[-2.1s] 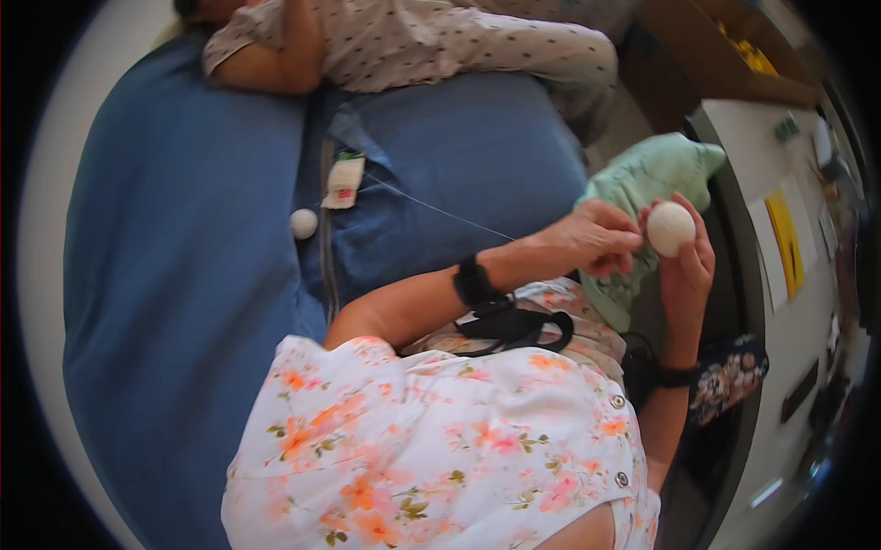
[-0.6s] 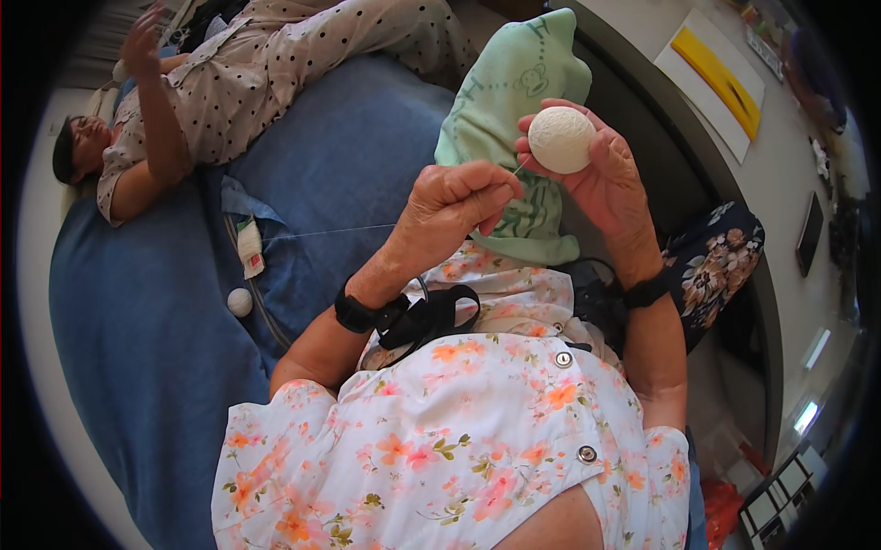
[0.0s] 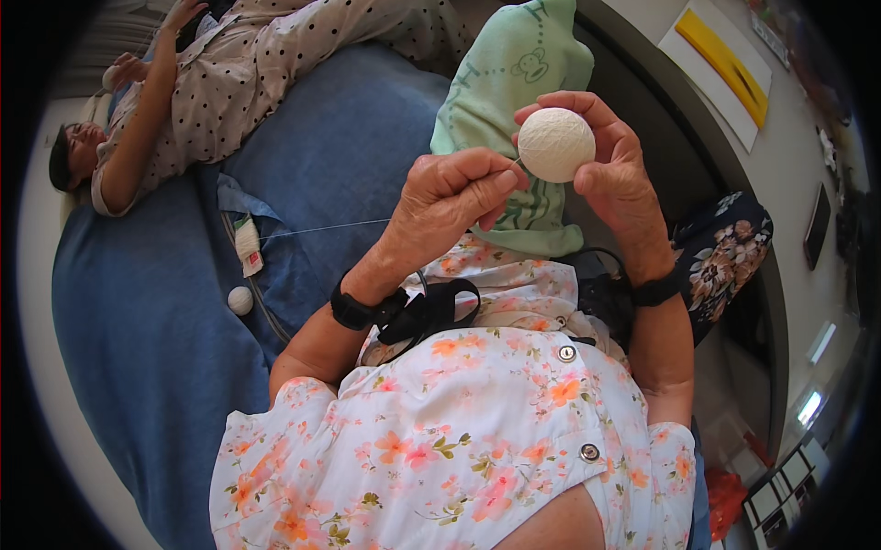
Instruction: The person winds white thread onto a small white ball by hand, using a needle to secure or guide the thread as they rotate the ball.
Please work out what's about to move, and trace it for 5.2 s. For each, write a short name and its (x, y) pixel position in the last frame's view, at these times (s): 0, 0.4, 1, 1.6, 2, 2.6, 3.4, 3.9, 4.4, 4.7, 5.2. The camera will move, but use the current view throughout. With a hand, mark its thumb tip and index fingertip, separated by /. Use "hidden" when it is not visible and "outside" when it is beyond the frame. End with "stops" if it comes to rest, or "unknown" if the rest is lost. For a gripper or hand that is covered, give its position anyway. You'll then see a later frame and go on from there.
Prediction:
white thread-wrapped ball: (555, 144) (552, 151) (546, 152) (646, 98) (665, 93) (646, 98) (656, 92) (650, 97) (625, 101) (598, 109) (570, 134)
left hand: (513, 179)/(523, 187) (508, 181)/(519, 190) (498, 179)/(508, 189) (485, 171)/(492, 182) (478, 174)/(489, 180) (482, 176)/(487, 181) (494, 178)/(493, 188) (504, 186)/(503, 197) (506, 213)/(510, 215) (522, 180)/(529, 182) (505, 111)/(511, 113)
right hand: (578, 182)/(544, 101) (565, 201)/(541, 107) (545, 207)/(535, 115) (650, 120)/(643, 62) (680, 101)/(665, 63) (660, 106)/(645, 64) (676, 97)/(659, 64) (656, 98)/(654, 67) (616, 110)/(632, 76) (581, 129)/(594, 83) (552, 161)/(557, 110)

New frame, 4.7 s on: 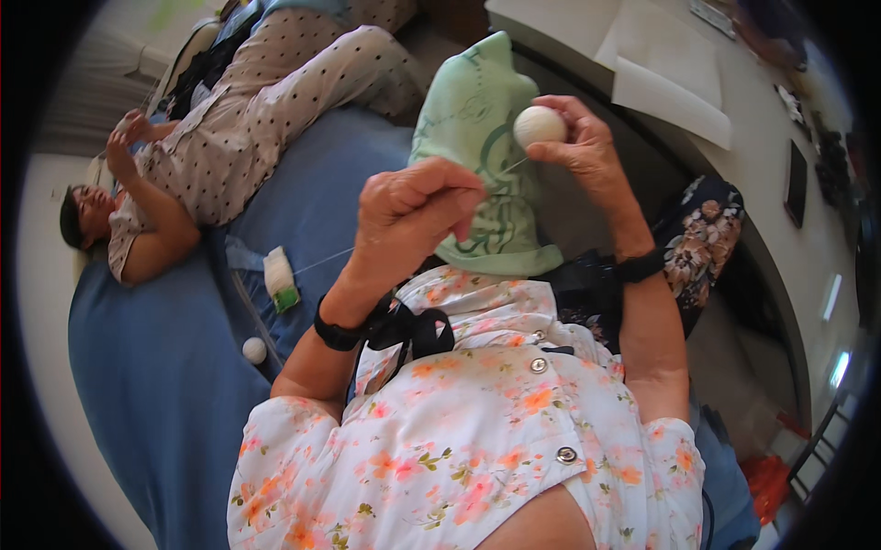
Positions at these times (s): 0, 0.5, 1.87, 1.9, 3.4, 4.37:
white thread-wrapped ball: (540, 129) (521, 157) (514, 181) (515, 180) (562, 147) (566, 151)
black smartphone: (796, 183) (796, 183) (796, 183) (796, 183) (782, 163) (778, 163)
white and yellow paper sheets: (666, 69) (666, 69) (648, 56) stops
left hand: (473, 199)/(480, 199) (455, 148)/(461, 149) (631, 92)/(645, 79) (630, 87)/(644, 73) (573, 139)/(574, 132) (581, 145)/(580, 141)
right hand: (527, 151)/(534, 108) (509, 184)/(508, 139) (512, 204)/(507, 167) (512, 204)/(506, 168) (765, 174)/(793, 172) (777, 180)/(778, 194)

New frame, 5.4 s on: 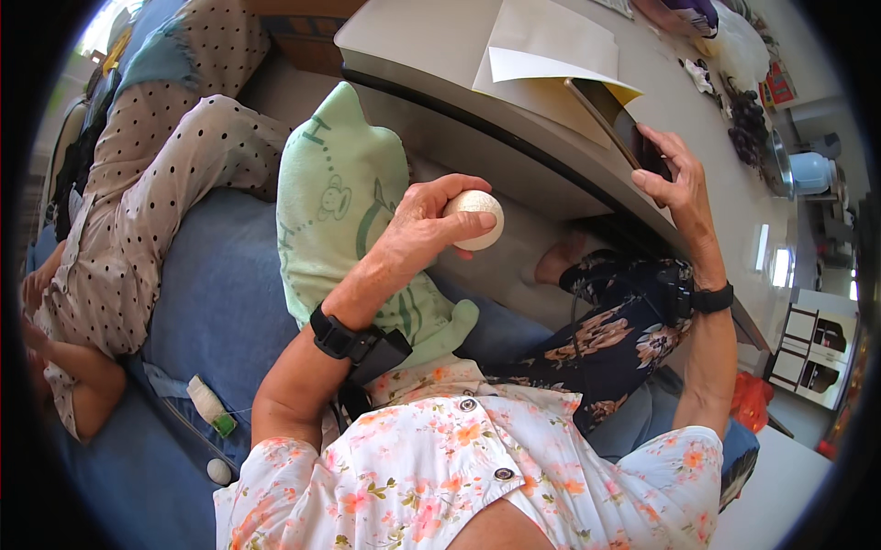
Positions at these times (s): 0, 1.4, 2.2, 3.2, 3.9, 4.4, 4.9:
white thread-wrapped ball: (475, 220) (481, 216) (446, 243) (496, 278) (418, 330) (390, 378) (382, 386)
black smartphone: (617, 126) (581, 58) (593, 74) stops
left hand: (494, 217)/(492, 196) (500, 210)/(499, 189) (411, 221)/(434, 192) (371, 423)/(388, 417) (301, 416)/(314, 402) (297, 413)/(309, 398) (316, 417)/(327, 402)
right hand: (639, 176)/(643, 131) (578, 87)/(601, 78) (436, 276)/(434, 191) (528, 251)/(445, 235) (468, 327)/(387, 281) (415, 405)/(365, 320) (401, 428)/(365, 328)

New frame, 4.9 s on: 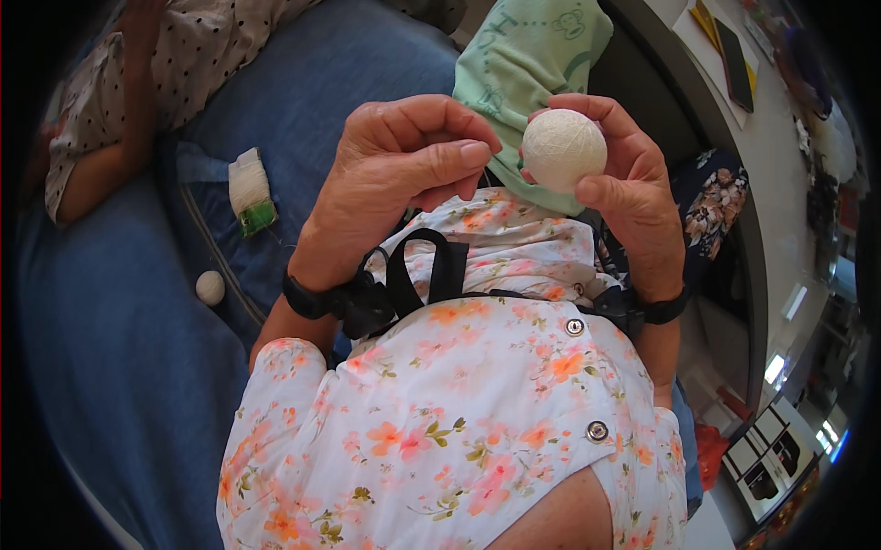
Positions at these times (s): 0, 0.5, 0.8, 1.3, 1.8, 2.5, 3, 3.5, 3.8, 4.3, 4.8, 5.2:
white thread-wrapped ball: (563, 151) (552, 164) (550, 165) (603, 178) (564, 193) (511, 177) (498, 193) (518, 192) (563, 187) (596, 190) (584, 185) (576, 182)
left hand: (482, 147)/(492, 144) (541, 172)/(525, 155) (537, 170)/(523, 156) (508, 120)/(520, 113) (518, 102)/(537, 89) (521, 12)/outside outside outside (433, 26)/(450, 11) (472, 79)/(481, 66) (479, 122)/(475, 111) (462, 117)/(453, 120)
right hand: (585, 187)/(557, 103) (552, 214)/(543, 117) (547, 218)/(541, 120) (637, 150)/(591, 143) (530, 156)/(510, 140) (478, 127)/(466, 148) (455, 161)/(441, 161) (479, 155)/(470, 165) (539, 134)/(527, 158) (588, 132)/(576, 155) unknown

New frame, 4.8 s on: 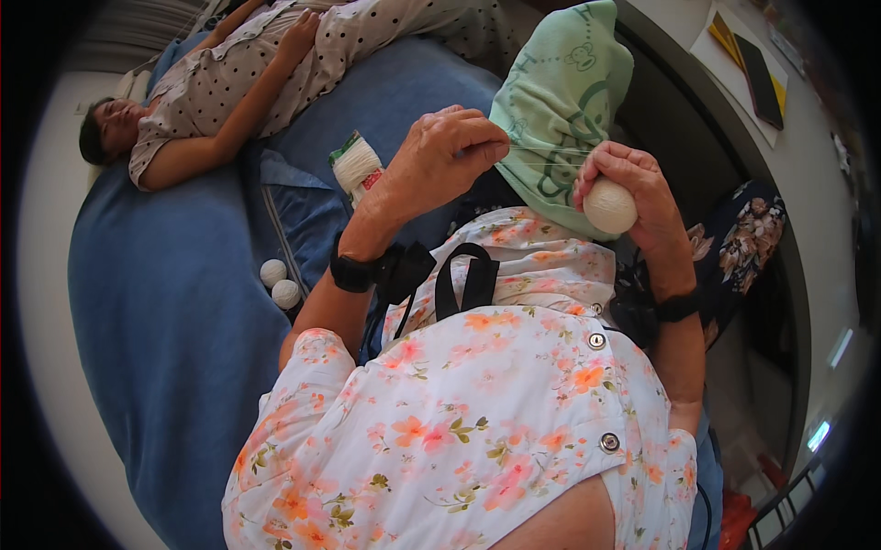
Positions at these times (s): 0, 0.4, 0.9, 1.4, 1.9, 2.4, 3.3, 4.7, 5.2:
white thread-wrapped ball: (602, 208) (597, 207) (591, 203) (590, 203) (591, 208) (592, 208) (593, 207) (603, 209) (621, 199)
left hand: (504, 149)/(502, 141) (491, 145)/(486, 148) (491, 136)/(487, 134) (487, 135)/(480, 130) (488, 136)/(480, 132) (488, 136)/(480, 132) (485, 135)/(481, 136) (498, 138)/(493, 137) (521, 138)/(520, 134)

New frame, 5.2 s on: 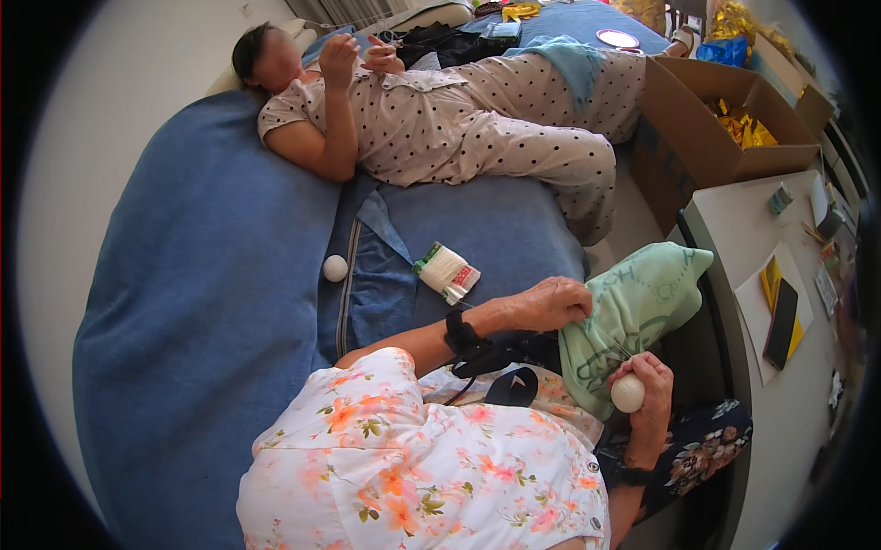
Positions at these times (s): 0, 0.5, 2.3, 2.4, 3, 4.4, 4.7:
white thread-wrapped ball: (628, 393) (634, 386) (643, 374) stops
left hand: (582, 318)/(583, 314) (582, 312)/(586, 305) (577, 286)/(575, 277) (577, 286)/(575, 277) (581, 286)/(576, 279) (552, 295)/(555, 289) (546, 331)/(547, 319)
right hand: (638, 357)/(630, 368) (643, 350)/(636, 361) (642, 343)/(637, 358) (642, 343)/(637, 358) (639, 340)/(634, 351) (643, 333)/(637, 345) (646, 333)/(639, 344)

